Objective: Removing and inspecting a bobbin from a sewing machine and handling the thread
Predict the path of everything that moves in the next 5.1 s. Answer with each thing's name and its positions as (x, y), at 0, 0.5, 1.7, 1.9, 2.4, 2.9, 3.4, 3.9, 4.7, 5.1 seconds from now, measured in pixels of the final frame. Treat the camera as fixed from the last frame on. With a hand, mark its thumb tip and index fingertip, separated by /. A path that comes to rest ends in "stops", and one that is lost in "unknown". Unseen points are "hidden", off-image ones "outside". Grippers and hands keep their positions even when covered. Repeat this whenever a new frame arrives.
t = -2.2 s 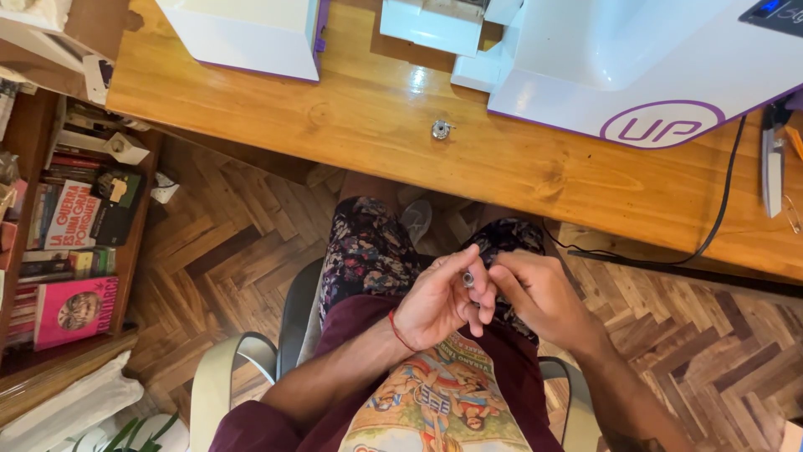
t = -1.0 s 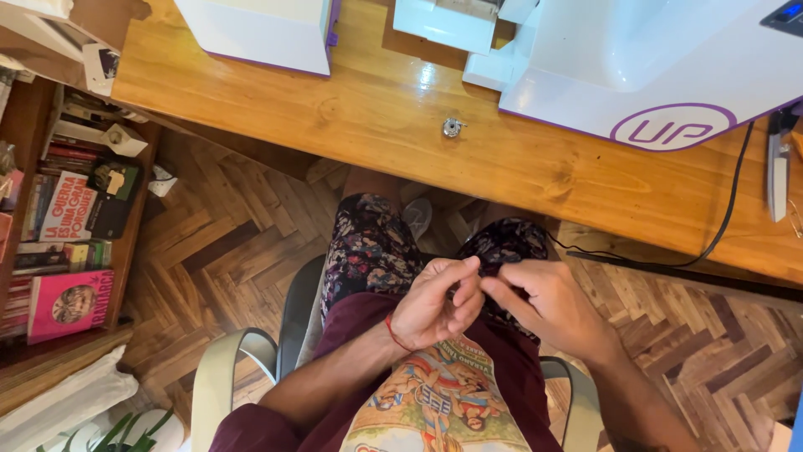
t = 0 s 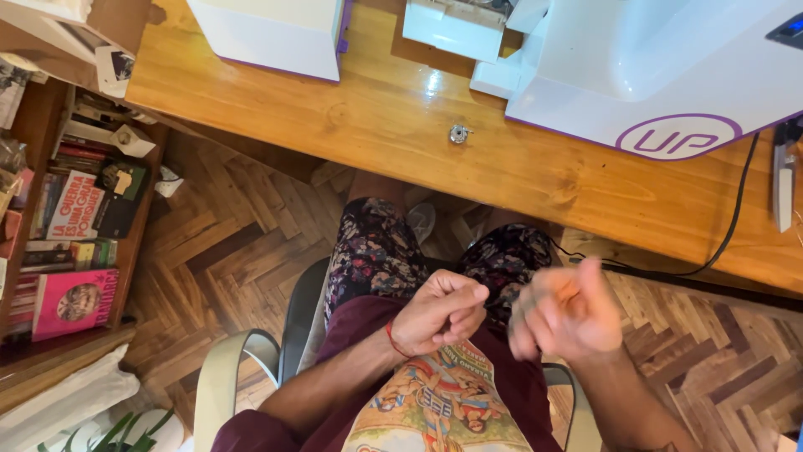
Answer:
small metal bobbin: hidden hidden (473, 294) (469, 292) (466, 305) (463, 318) (456, 312) (460, 299) (478, 288) (437, 303)
loop of dark green thread: (532, 303) (529, 267) (521, 290) (510, 303) (529, 261) (521, 312) (513, 273) (504, 230) (530, 242) (422, 262)
left hand: (485, 284)/(453, 320) (466, 259)/(471, 295) (470, 262)/(486, 287) (468, 261)/(481, 279) (474, 263)/(481, 296) (486, 281)/(478, 322) (462, 257)/(474, 320) (471, 245)/(493, 302) (483, 227)/(498, 286) (408, 241)/(465, 290)
right hand: (588, 263)/(551, 318) (630, 266)/(529, 233) (558, 245)/(547, 310) (536, 274)/(530, 330) (583, 324)/(497, 257) (535, 263)/(545, 323) (485, 283)/(500, 302) (607, 239)/(488, 208) (594, 211)/(508, 238) (451, 326)/(403, 255)

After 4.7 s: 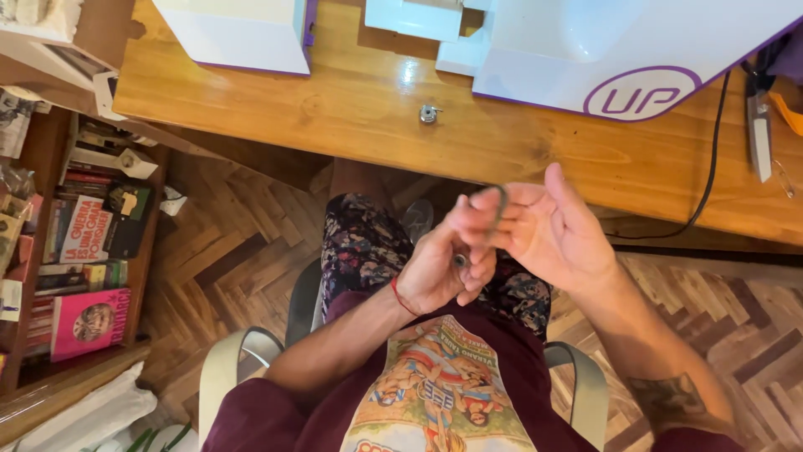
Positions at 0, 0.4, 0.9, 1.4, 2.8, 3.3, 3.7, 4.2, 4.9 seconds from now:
small metal bobbin: (460, 261) (419, 276) (365, 323) (362, 335) hidden hidden (291, 348) (305, 344) hidden
loop of dark green thread: (499, 205) (388, 225) (339, 286) (291, 345) (227, 352) (214, 350) (214, 354) (213, 359) (267, 347)
left hand: (460, 201)/(480, 258) (385, 218)/(444, 261) (325, 270)/(383, 311) (312, 291)/(387, 306) (281, 304)/(307, 303) (276, 306)/(308, 316) (275, 315)/(303, 340) (291, 310)/(318, 341) (296, 303)/(330, 333)
right hand: (557, 167)/(478, 203) (417, 282)/(374, 225) (355, 307)/(418, 292) (336, 375)/(289, 329) (253, 377)/(224, 337) (268, 412)/(214, 357) (295, 326)/(332, 299) (261, 365)/(232, 366) (267, 334)/(279, 368)

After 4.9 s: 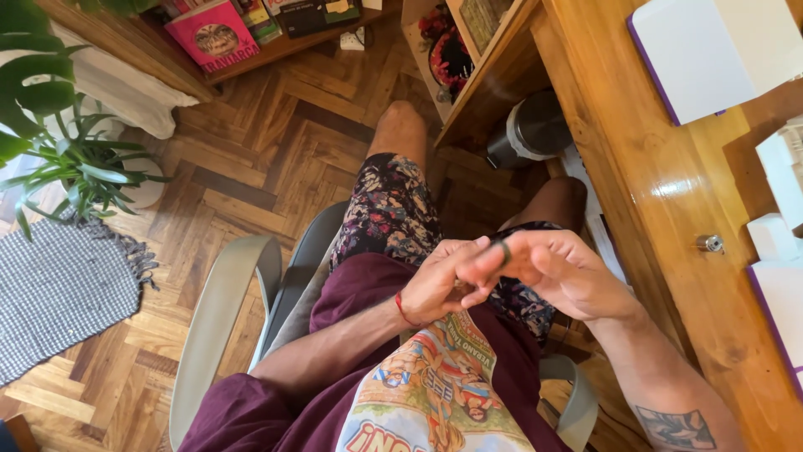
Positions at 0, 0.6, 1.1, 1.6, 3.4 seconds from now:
loop of dark green thread: (504, 254) (518, 226) (538, 193) (643, 289) hidden
left hand: (485, 237)/(482, 283) (491, 256)/(470, 229) (530, 195)/(524, 192) (633, 289)/(639, 280) (685, 268)/(710, 307)
right hand: (529, 249)/(482, 273) (587, 218)/(497, 207) (573, 251)/(555, 224) (593, 307)/(662, 252) unknown

